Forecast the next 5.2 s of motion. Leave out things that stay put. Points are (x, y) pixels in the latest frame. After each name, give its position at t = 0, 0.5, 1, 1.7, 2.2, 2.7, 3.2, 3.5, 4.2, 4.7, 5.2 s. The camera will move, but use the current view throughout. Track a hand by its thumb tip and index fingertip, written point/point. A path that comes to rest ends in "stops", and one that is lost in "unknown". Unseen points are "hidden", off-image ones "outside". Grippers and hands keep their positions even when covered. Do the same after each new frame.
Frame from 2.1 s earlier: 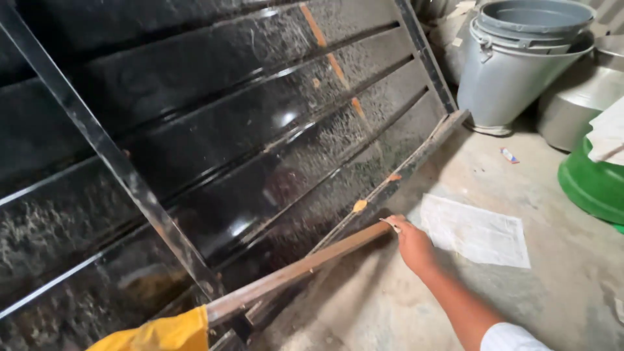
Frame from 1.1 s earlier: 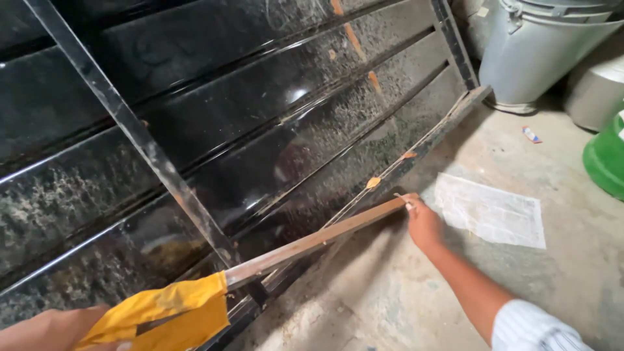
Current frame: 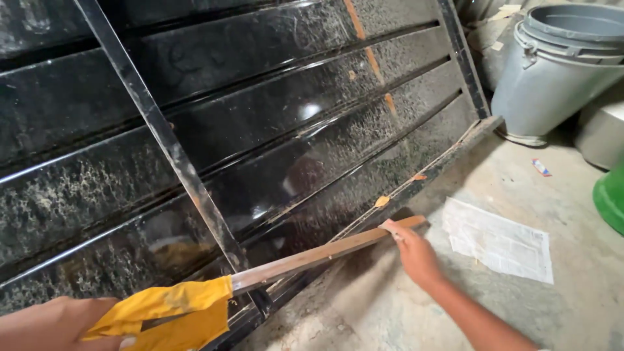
folded piece of sandpaper: (395, 235) (396, 223) (409, 221) (380, 231) (403, 222) (414, 220) (399, 230) (385, 231) (334, 254) (325, 258) (317, 262)
left hand: (121, 333)/(106, 322) (121, 337)/(107, 325) (127, 339)/(106, 336) (123, 341)/(108, 336) (121, 337)/(108, 328) (127, 340)/(102, 337) (124, 342)/(102, 337) outside/(104, 338) (125, 346)/(98, 338) outside/(125, 338) outside/(117, 333)
right hand: (400, 229)/(395, 218) (404, 229)/(397, 218) (402, 228)/(394, 215) (404, 236)/(393, 221) (411, 230)/(400, 218) (419, 228)/(413, 213) (404, 242)/(394, 220) (399, 244)/(387, 219) (359, 265)/(349, 236) (344, 272)/(334, 240) (336, 277)/(324, 245)

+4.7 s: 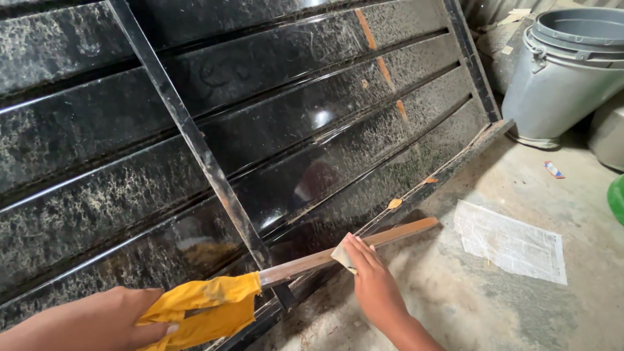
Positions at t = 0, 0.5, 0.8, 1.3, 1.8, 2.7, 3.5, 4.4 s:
folded piece of sandpaper: (343, 255) (337, 259) (327, 268) (350, 251) (398, 234) (400, 235) (423, 230) (428, 221)
left hand: (148, 341)/(167, 324) (151, 337)/(160, 320) (147, 343)/(159, 320) (151, 338)/(157, 320) (144, 344)/(164, 329) (167, 329)/(142, 326) (166, 329)/(147, 318) (168, 328)/(146, 322)
right hand: (362, 269)/(352, 238) (355, 272)/(343, 243) (349, 281)/(337, 250) (369, 267)/(359, 240) (404, 251)/(393, 225) (419, 245)/(407, 220) (432, 242)/(422, 221) (435, 231)/(425, 213)

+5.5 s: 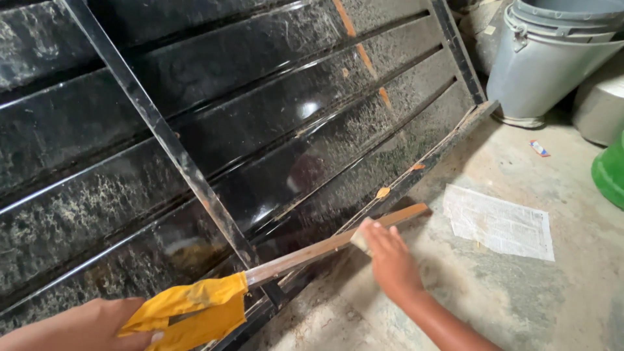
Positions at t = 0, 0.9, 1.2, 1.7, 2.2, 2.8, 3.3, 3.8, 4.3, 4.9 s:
wooden stick wrapped with yellow cloth: (245, 279) (251, 272) (244, 284) (228, 284) (222, 285) (223, 287) (230, 284) (231, 284) stops
folded piece of sandpaper: (361, 239) (326, 245) (348, 239) (275, 272) (236, 297) (281, 267) (272, 273) (291, 263) (300, 259) (300, 258)
left hand: (156, 335)/(137, 333) (167, 330)/(141, 330) (160, 347)/(134, 347) (134, 343)/(118, 323) (141, 348)/(123, 330) (151, 345)/(133, 324) (154, 343)/(131, 327) stops
right hand: (378, 252)/(366, 228) (343, 260)/(327, 231) (361, 254)/(348, 226) (294, 287)/(276, 252) (266, 303)/(237, 281) (299, 279)/(278, 249) (295, 286)/(275, 258) (304, 274)/(290, 248) (313, 276)/(295, 250) (321, 269)/(301, 244)

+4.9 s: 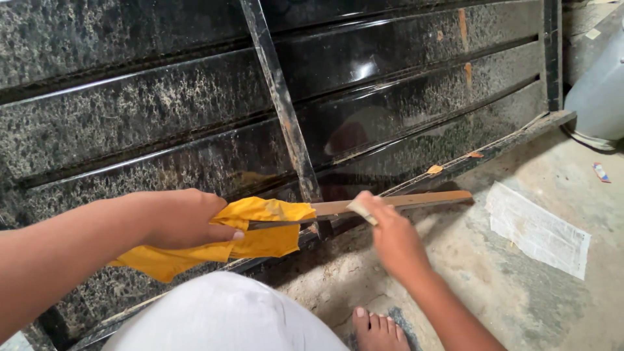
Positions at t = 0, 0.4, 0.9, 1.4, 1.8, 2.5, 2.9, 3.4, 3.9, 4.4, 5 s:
folded piece of sandpaper: (361, 209) (336, 221) (352, 211) (335, 221) (334, 228) (361, 218) (430, 202) (389, 215) (418, 208) (415, 213) (404, 210)
right hand: (378, 224)/(366, 197) (359, 235)/(346, 205) (365, 229)/(354, 202) (364, 237)/(354, 206) (368, 243)/(351, 207) (377, 238)/(365, 206) (424, 218)/(425, 192) (412, 229)/(402, 199) (428, 226)/(421, 200) (422, 230)/(417, 202) (416, 229)/(409, 199)

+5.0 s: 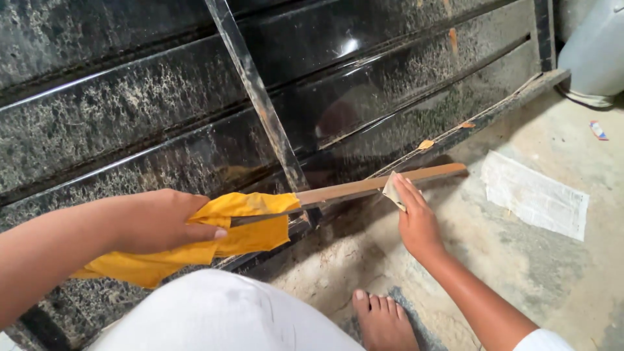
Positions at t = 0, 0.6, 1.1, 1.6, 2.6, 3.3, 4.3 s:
folded piece of sandpaper: (392, 191) (393, 190) (395, 193) (396, 185) (420, 180) (419, 181) (384, 194)
right hand: (405, 209)/(396, 179) (404, 208)/(397, 176) (413, 208)/(400, 177) (413, 202)/(401, 175) (436, 197)/(425, 172) (438, 194)/(426, 170) (406, 206)/(392, 178)

